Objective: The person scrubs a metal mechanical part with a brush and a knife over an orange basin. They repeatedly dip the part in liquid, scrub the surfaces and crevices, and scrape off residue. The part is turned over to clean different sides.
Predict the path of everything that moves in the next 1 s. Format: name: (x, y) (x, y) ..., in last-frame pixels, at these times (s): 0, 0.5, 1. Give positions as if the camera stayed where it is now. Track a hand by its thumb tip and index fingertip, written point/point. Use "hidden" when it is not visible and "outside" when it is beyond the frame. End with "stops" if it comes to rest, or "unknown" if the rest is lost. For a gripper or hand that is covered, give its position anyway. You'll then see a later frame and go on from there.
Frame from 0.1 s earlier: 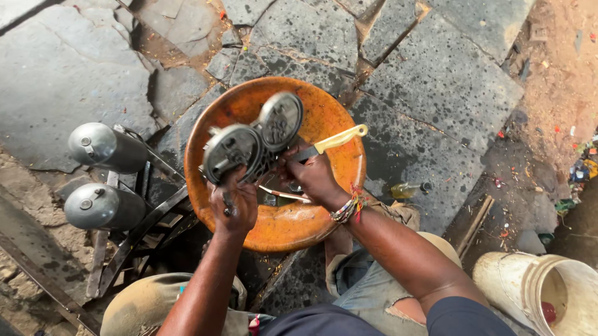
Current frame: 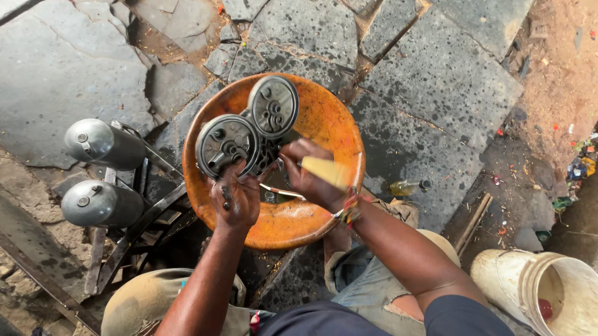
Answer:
yellow-handled knife: (318, 169) (321, 171) (327, 152)
left hand: (254, 177)/(247, 164) (253, 175)/(240, 168) (239, 167)/(249, 154)

